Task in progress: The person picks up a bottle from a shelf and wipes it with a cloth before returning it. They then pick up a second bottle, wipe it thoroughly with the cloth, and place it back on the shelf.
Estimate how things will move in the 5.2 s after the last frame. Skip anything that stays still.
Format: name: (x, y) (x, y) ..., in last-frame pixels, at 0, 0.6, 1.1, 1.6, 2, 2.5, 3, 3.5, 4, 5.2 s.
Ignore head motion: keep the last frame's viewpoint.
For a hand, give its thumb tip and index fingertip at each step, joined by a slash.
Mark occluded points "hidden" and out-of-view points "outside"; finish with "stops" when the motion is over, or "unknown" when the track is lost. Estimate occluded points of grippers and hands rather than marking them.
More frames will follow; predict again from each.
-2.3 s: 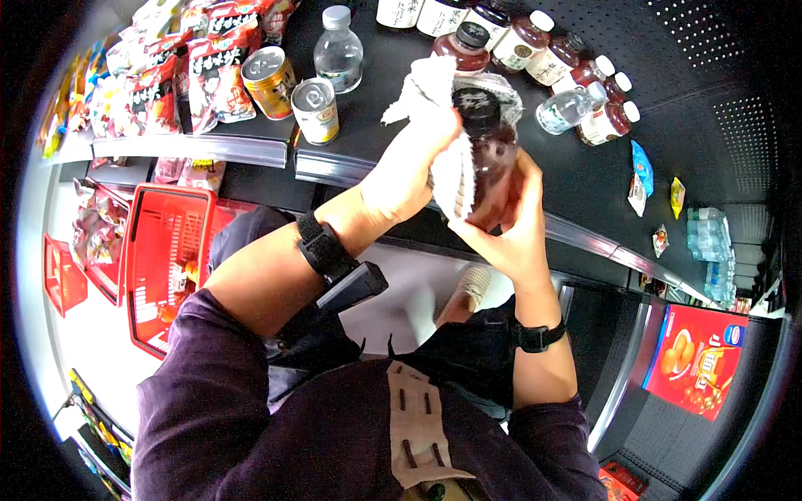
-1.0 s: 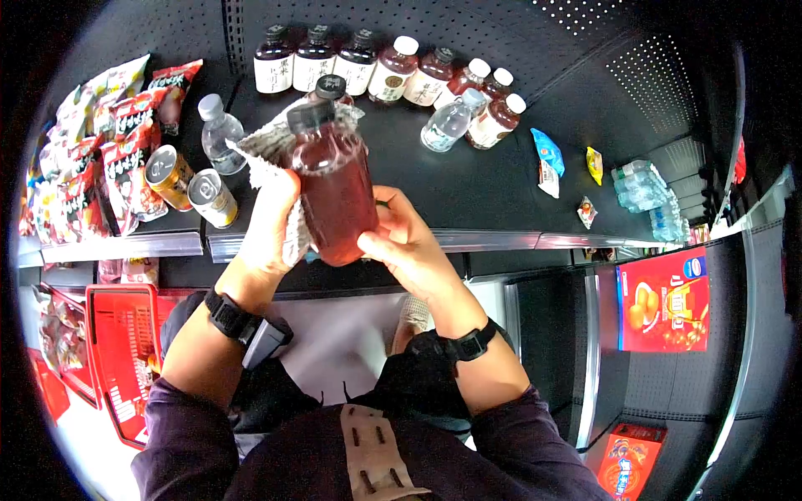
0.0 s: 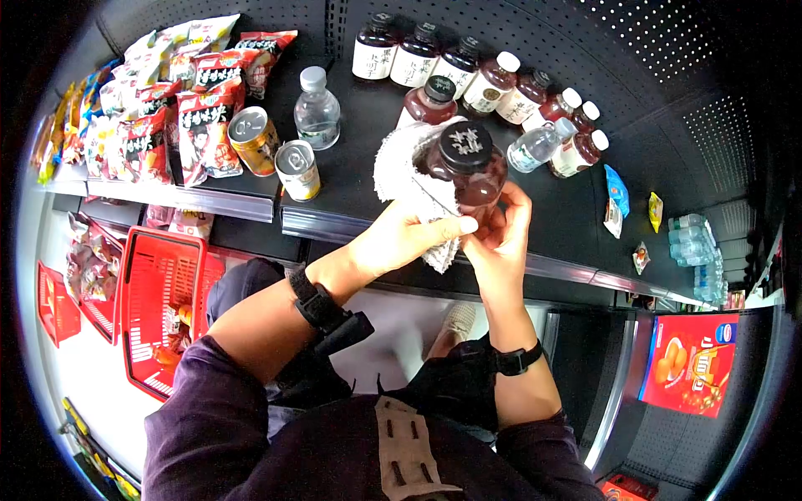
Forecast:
dark red drink bottle with black cap: (469, 169) (480, 211) (455, 207) (437, 242) (435, 235) (436, 228) (434, 224) (432, 240) (418, 218) (413, 234)
white striped cloth: (411, 175) (428, 191) (420, 174) (399, 163) (392, 161) (388, 159) (378, 163) (382, 170) (371, 155) (367, 157)
left hand: (467, 228)/(479, 208) (480, 258)/(484, 207) (461, 205)/(458, 176) (414, 161)/(438, 149) (399, 146)/(433, 149) (410, 149)/(431, 146) (395, 143)/(407, 145) (372, 120)/(411, 150) (376, 117)/(398, 145) (363, 109)/(382, 175)
right hand: (451, 226)/(496, 181) (447, 239)/(490, 203) (438, 245)/(469, 207) (481, 254)/(441, 240) (477, 228)/(440, 227) (466, 249)/(448, 222) (428, 266)/(465, 206) (486, 228)/(433, 230) (421, 257)/(456, 196) (423, 273)/(432, 212)

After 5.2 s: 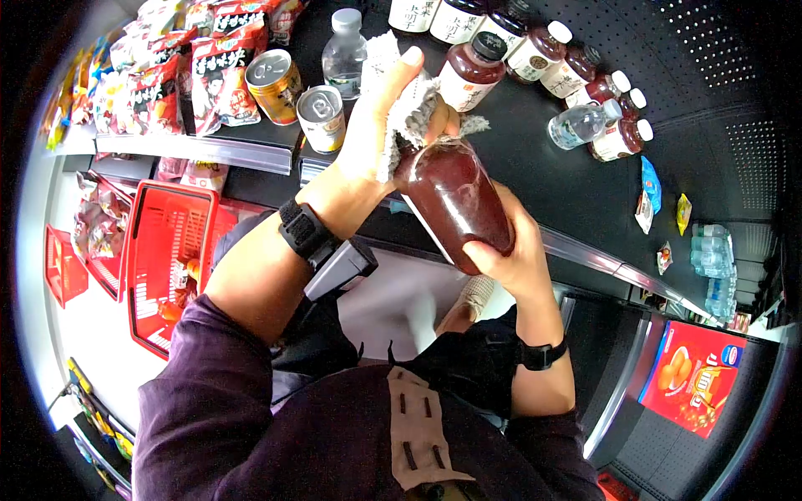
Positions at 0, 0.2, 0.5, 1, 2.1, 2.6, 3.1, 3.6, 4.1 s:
dark red drink bottle with black cap: (452, 200) (454, 194) (466, 187) (501, 176) (543, 174) (550, 174) (543, 173) (532, 183) (568, 173)
white striped cloth: (407, 106) (408, 107) (413, 108) (454, 133) (500, 173) (477, 173) (453, 195) (451, 180) (458, 167)
left hand: (407, 52)/(424, 129) (407, 60)/(429, 119) (376, 69)/(432, 88) (430, 84)/(503, 102) (530, 233)/(538, 148) (525, 193)/(528, 164) (496, 188)/(496, 181) (503, 199)/(493, 185) (491, 163)/(487, 170)
right hand: (458, 244)/(472, 177) (448, 240)/(494, 168) (469, 224)/(511, 171) (498, 228)/(519, 177) (539, 204)/(541, 167) (585, 188)/(567, 160) (554, 197)/(584, 141) (551, 194)/(566, 163) (556, 177)/(598, 153)

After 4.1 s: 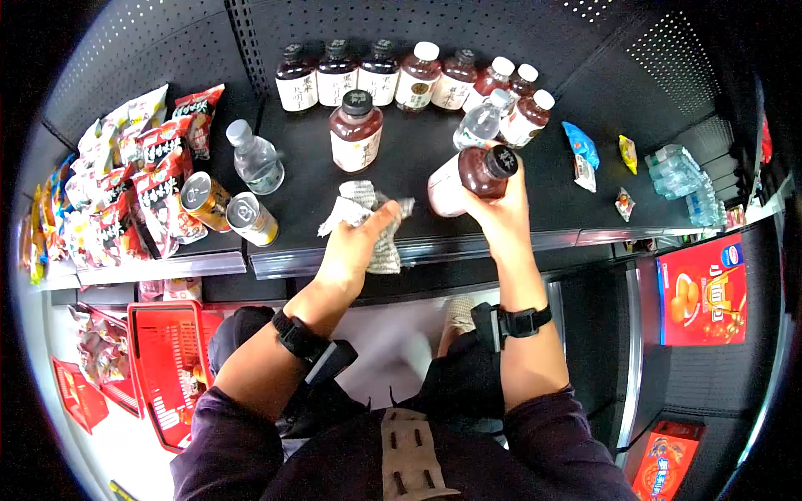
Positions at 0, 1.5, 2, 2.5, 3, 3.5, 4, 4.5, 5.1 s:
dark red drink bottle with black cap: (470, 180) (463, 135) stops
dark red drink bottle with black cap: (356, 132) (356, 132) (356, 132) (356, 132) (356, 132) (357, 126) (375, 158) (378, 283) (374, 247)
white striped cloth: (367, 219) (323, 197) (422, 200) (451, 232) (320, 186) (302, 174) (308, 176) (349, 205) (332, 188)
left hand: (392, 205)/(394, 211) (348, 233)/(322, 193) (446, 238)/(435, 197) (441, 235)/(448, 228) (285, 155)/(327, 137) (244, 156)/(294, 131) (259, 153)/(310, 130) (330, 172)/(365, 179) (288, 173)/(323, 170)
right hand: (454, 190)/(489, 149) (462, 162)/(494, 129) (471, 176)/(486, 146) (471, 180)/(470, 171) (395, 186)/(417, 138) (330, 159)/(371, 113) (366, 178)/(380, 147) (389, 297)/(368, 249) (380, 260)/(383, 208)

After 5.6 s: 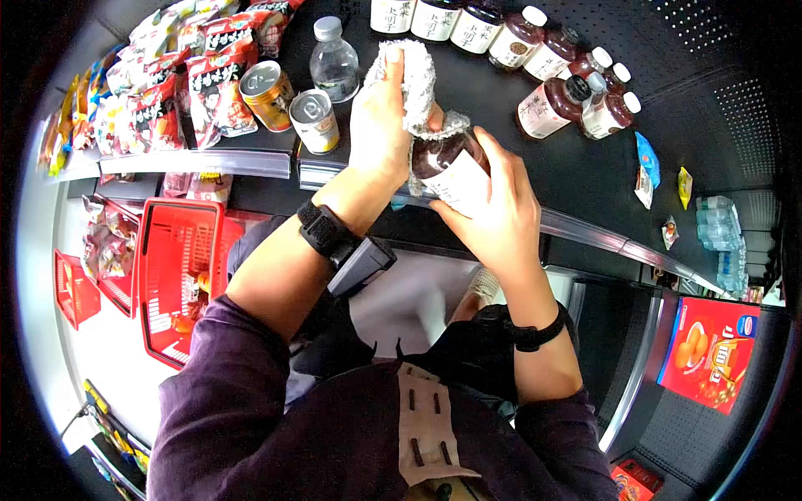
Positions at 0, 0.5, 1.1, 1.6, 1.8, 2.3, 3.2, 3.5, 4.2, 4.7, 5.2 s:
dark red drink bottle with black cap: (454, 173) (451, 166) (452, 214) (439, 211) (453, 190) (492, 195) (504, 149) (522, 142) (470, 143) (472, 131) (491, 127)
white striped cloth: (411, 88) (401, 97) (429, 109) (421, 103) (418, 102) (487, 138) (450, 147) (459, 142) (421, 133) (424, 123) (435, 130)
left hand: (390, 53)/(425, 88) (377, 69)/(406, 86) (432, 88)/(467, 80) (430, 80)/(455, 95) (423, 83)/(444, 97) (475, 120)/(500, 118) (446, 111)/(492, 107) (492, 170)/(506, 150) (446, 126)/(466, 102) (437, 103)/(459, 87) (466, 109)/(482, 98)
right hand: (446, 202)/(481, 134) (473, 194)/(480, 136) (477, 229)/(433, 203) (435, 236)/(437, 187) (445, 220)/(471, 161) (464, 228)/(488, 165) (472, 191)/(509, 130) (485, 172)/(534, 127) (511, 169)/(502, 131) (484, 168)/(485, 151) (494, 169)/(540, 129)

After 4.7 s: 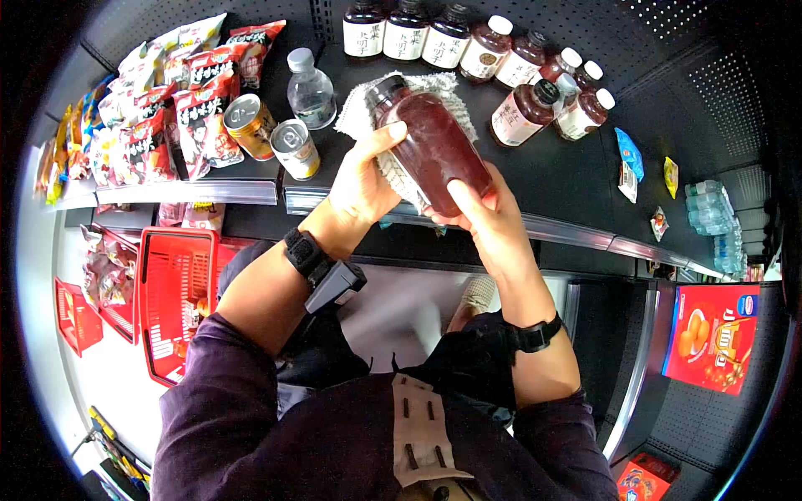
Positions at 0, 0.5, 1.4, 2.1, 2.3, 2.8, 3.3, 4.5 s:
dark red drink bottle with black cap: (432, 148) (452, 142) (464, 135) (519, 124) (519, 127) (600, 141) (511, 139) (431, 149)
white striped cloth: (391, 144) (401, 150) (404, 133) (423, 139) (441, 158) (464, 163) (395, 167) (388, 157)
left hand: (400, 125)/(423, 106) (427, 127)/(444, 114) (363, 100)/(432, 90) (393, 115)/(450, 107) (418, 128)/(460, 121) (374, 171)/(445, 144) (451, 155)/(446, 136) (374, 105)/(432, 104)
right hand: (452, 181)/(454, 165) (464, 181)/(502, 138) (491, 162)/(472, 146) (544, 170)/(516, 137) (551, 173)/(518, 137) (627, 193)/(600, 138) (551, 194)/(507, 137) (432, 201)/(456, 146)

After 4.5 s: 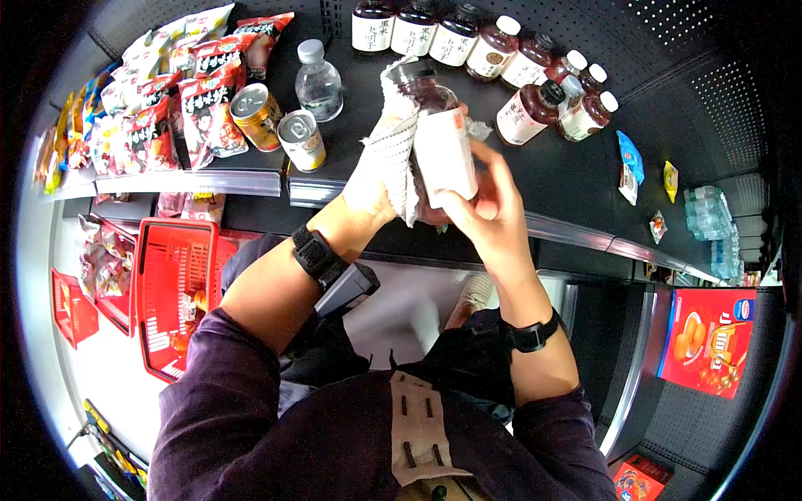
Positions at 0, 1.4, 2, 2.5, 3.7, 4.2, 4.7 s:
dark red drink bottle with black cap: (441, 144) (445, 121) (421, 144) (448, 136) (505, 180) (506, 181) (493, 203)
white striped cloth: (397, 150) (434, 175) (383, 135) (427, 161) (462, 244) (453, 205) (449, 249)
left hand: (386, 98)/(443, 100) (450, 138)/(457, 120) (367, 75)/(402, 79) (426, 120)/(462, 109) (507, 229)/(494, 161) (429, 144)/(487, 150) (433, 161)/(486, 162)
right hand: (441, 195)/(465, 142) (448, 190)/(493, 142) (447, 201)/(440, 176) (446, 208)/(435, 193) (532, 142)/(538, 136) (572, 154)/(558, 142) (583, 170)/(552, 158)

